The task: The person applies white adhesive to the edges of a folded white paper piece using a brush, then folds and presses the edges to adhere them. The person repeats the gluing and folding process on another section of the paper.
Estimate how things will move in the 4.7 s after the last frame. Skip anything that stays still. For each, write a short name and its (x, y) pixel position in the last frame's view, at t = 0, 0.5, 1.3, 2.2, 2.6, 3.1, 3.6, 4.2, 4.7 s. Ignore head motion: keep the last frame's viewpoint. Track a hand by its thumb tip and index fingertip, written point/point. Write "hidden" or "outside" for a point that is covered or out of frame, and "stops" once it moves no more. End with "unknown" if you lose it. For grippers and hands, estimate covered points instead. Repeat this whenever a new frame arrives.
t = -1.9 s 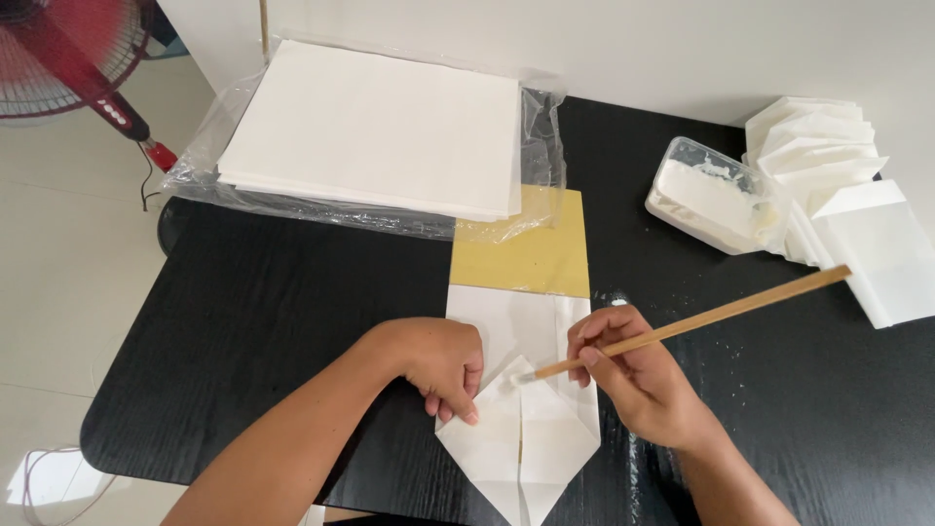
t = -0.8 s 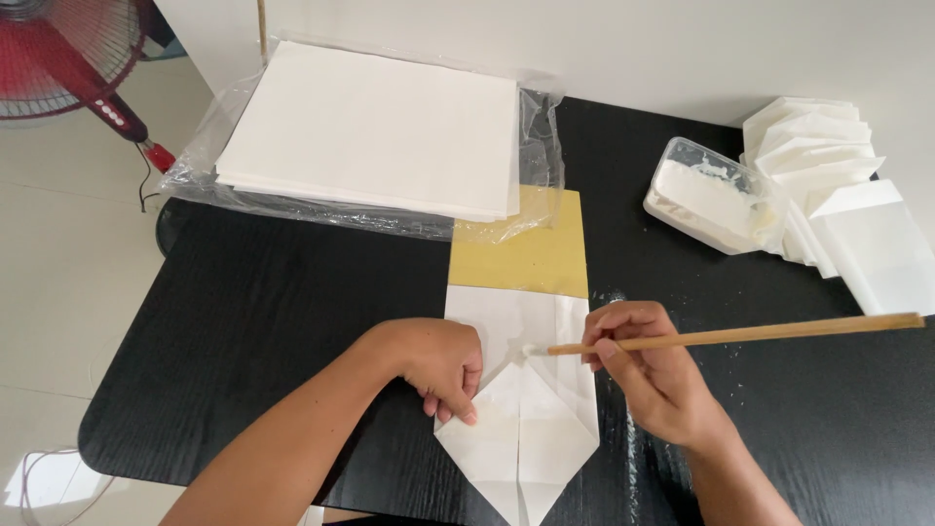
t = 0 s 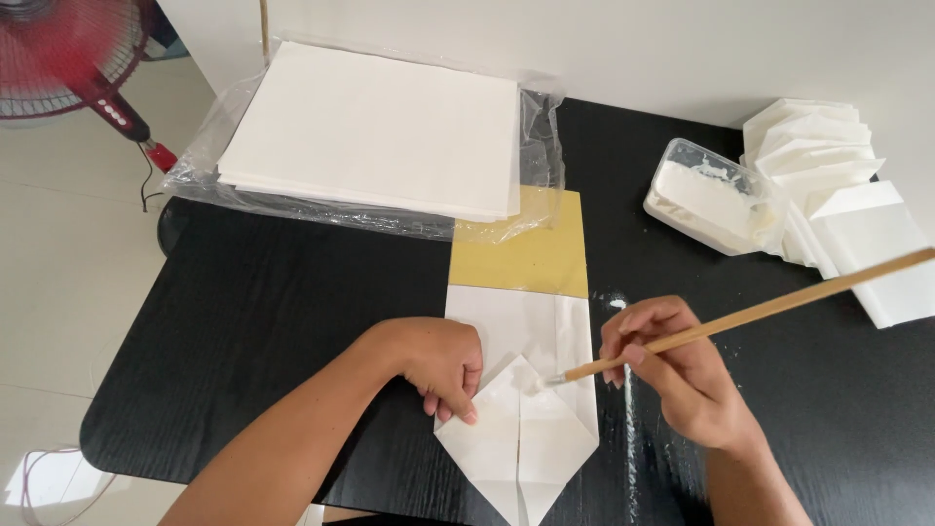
long wooden glue brush: (742, 317) (722, 318) (733, 345) (712, 321) (883, 297) (809, 280) (792, 285) stops
left hand: (471, 423)/(453, 411) (469, 424)/(452, 413) (469, 423)/(452, 412) (469, 423)/(453, 413) (471, 423)/(453, 411) (473, 423)/(454, 408) (472, 424)/(454, 410) (467, 421)/(463, 401) (469, 420)/(475, 397)
right hand: (631, 347)/(627, 335) (622, 351)/(614, 343) (612, 341)/(608, 328) (607, 339)/(603, 328) (815, 253)/(806, 249) (768, 241)/(772, 243) (718, 279)/(771, 291) (555, 430)/(555, 399) (557, 424)/(561, 407)

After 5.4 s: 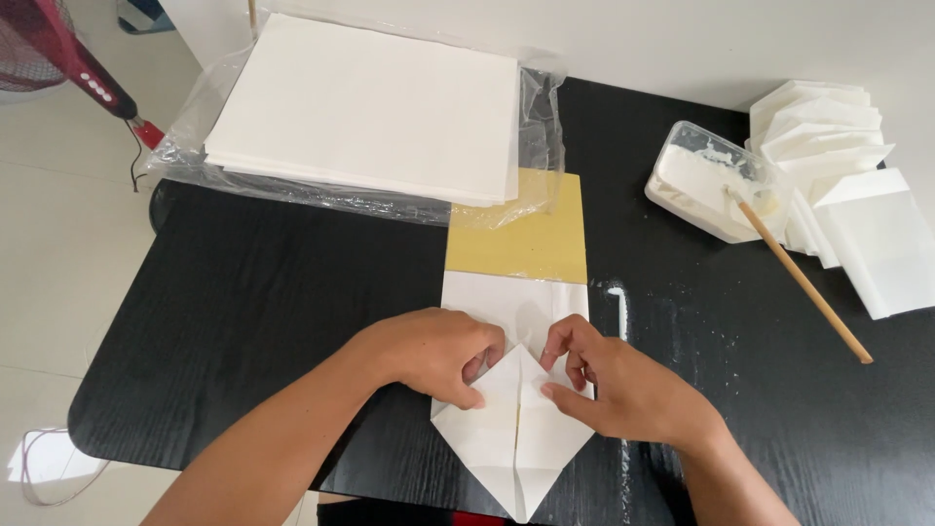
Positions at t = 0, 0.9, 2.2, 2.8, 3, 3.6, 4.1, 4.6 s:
left hand: (475, 405)/(483, 376) (485, 401)/(487, 382) (489, 444)/(514, 427) (496, 496)/(511, 423) (506, 463)/(511, 421) (512, 428)/(511, 415) (508, 480)/(502, 438) (498, 483)/(496, 476)
right hand: (547, 391)/(548, 361) (536, 389)/(536, 373) (579, 450)/(539, 402) (547, 510)/(558, 402) (536, 469)/(561, 394) (524, 429)/(561, 383) (726, 382)/(746, 361) (826, 290)/(843, 287)

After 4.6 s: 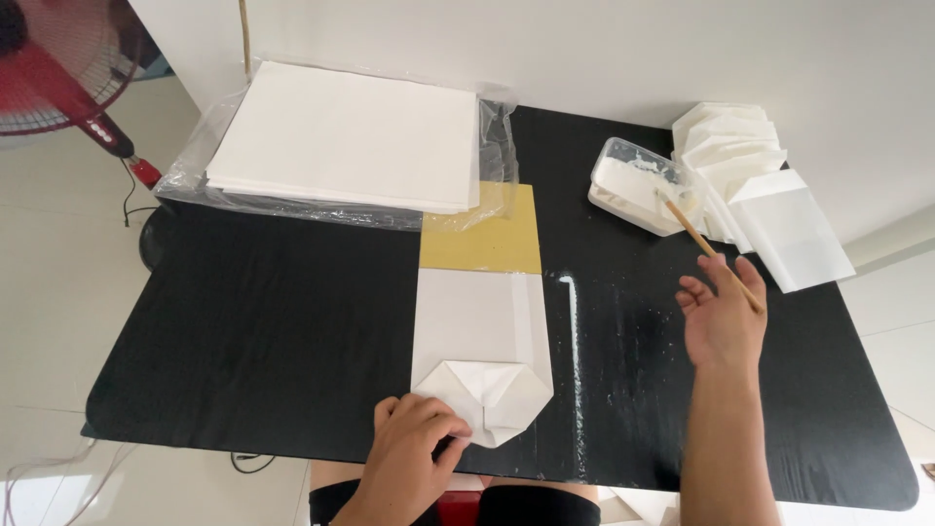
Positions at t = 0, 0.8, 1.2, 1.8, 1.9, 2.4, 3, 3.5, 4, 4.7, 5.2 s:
long wooden glue brush: (710, 251) (733, 232) (764, 242) (692, 358) (679, 379) (651, 407) (657, 414) (658, 448) (682, 424) (660, 478) (659, 491)
right hand: (717, 256)/(735, 255) (720, 208)/(713, 208) (752, 214)/(743, 220) (647, 372)/(627, 367) (628, 399)/(608, 394) (588, 414)/(576, 414) (602, 434)/(585, 436) (584, 447)/(573, 446) (632, 438)/(610, 434) (548, 471)/(550, 471) (561, 464)/(561, 460)

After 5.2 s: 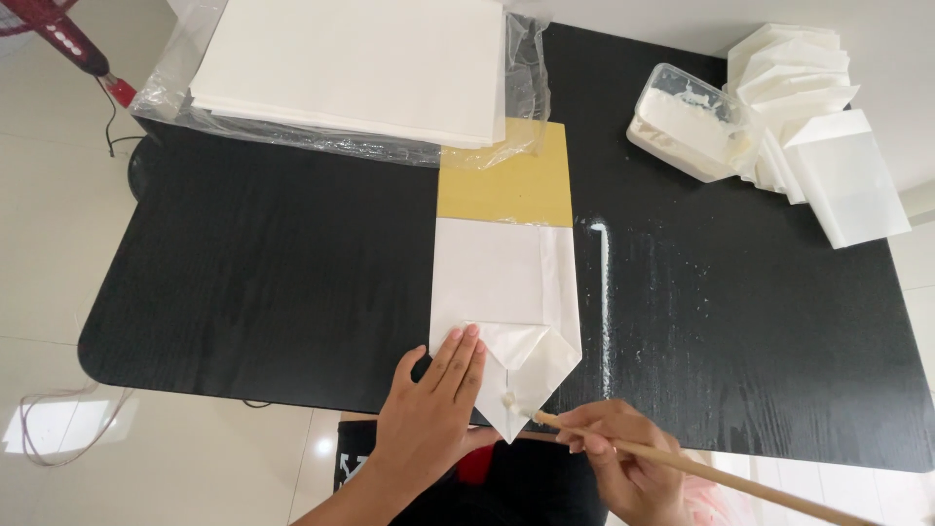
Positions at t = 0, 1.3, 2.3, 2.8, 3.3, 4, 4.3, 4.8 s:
long wooden glue brush: (698, 469) (656, 475) (675, 471) (705, 467) (725, 449) (687, 410) (731, 389) (707, 421)
right hand: (594, 439)/(593, 433) (600, 450)/(602, 441) (628, 447)/(623, 436) (633, 435)/(630, 427) (631, 420)/(621, 414) (593, 414)/(578, 406) (628, 411)/(615, 387) (588, 414)/(594, 406)

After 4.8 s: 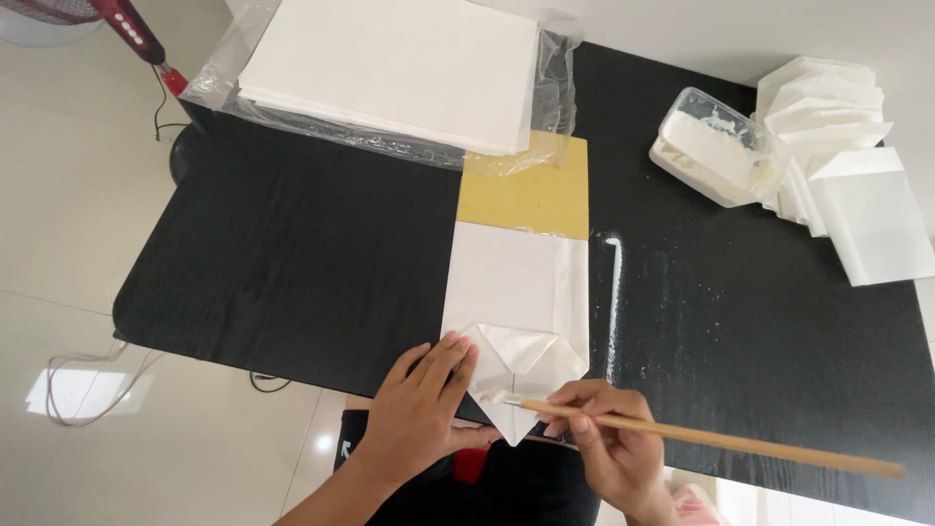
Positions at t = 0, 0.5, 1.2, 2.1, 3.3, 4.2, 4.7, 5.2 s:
long wooden glue brush: (698, 435) (682, 439) (684, 457) (705, 430) (611, 496) (671, 520) (713, 513) (734, 493)
right hand: (580, 418)/(586, 412) (565, 435)/(565, 430) (560, 435)/(567, 424) (586, 442)/(590, 442) (580, 469)/(595, 478) (605, 475)/(613, 489) (601, 463)/(608, 468) (610, 456)/(619, 456)

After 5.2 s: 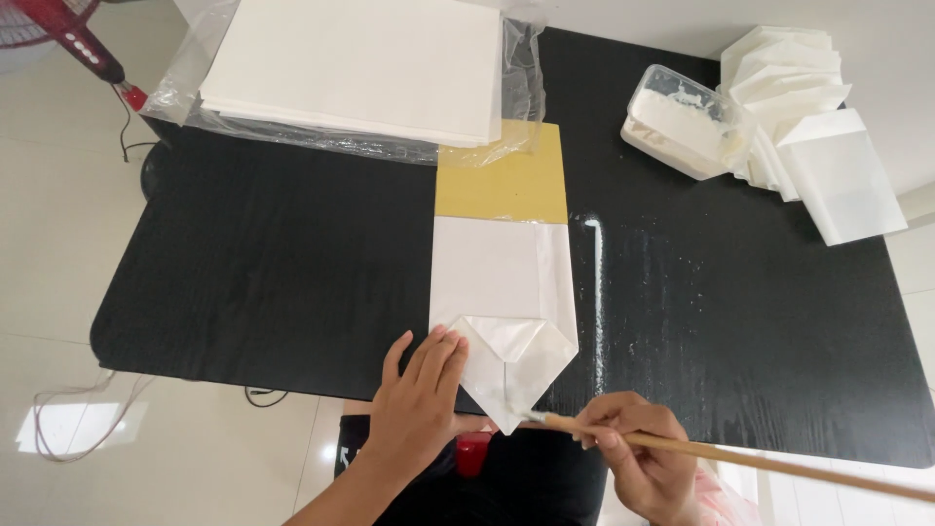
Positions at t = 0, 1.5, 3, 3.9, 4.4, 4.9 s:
long wooden glue brush: (728, 454) (693, 411) (695, 453) (734, 420) (673, 407) (747, 410)
right hand: (606, 432)/(614, 431) (573, 396)/(593, 393) (602, 430)/(609, 428) (617, 417)/(622, 412) (564, 394)/(578, 392) (626, 381)/(616, 394)

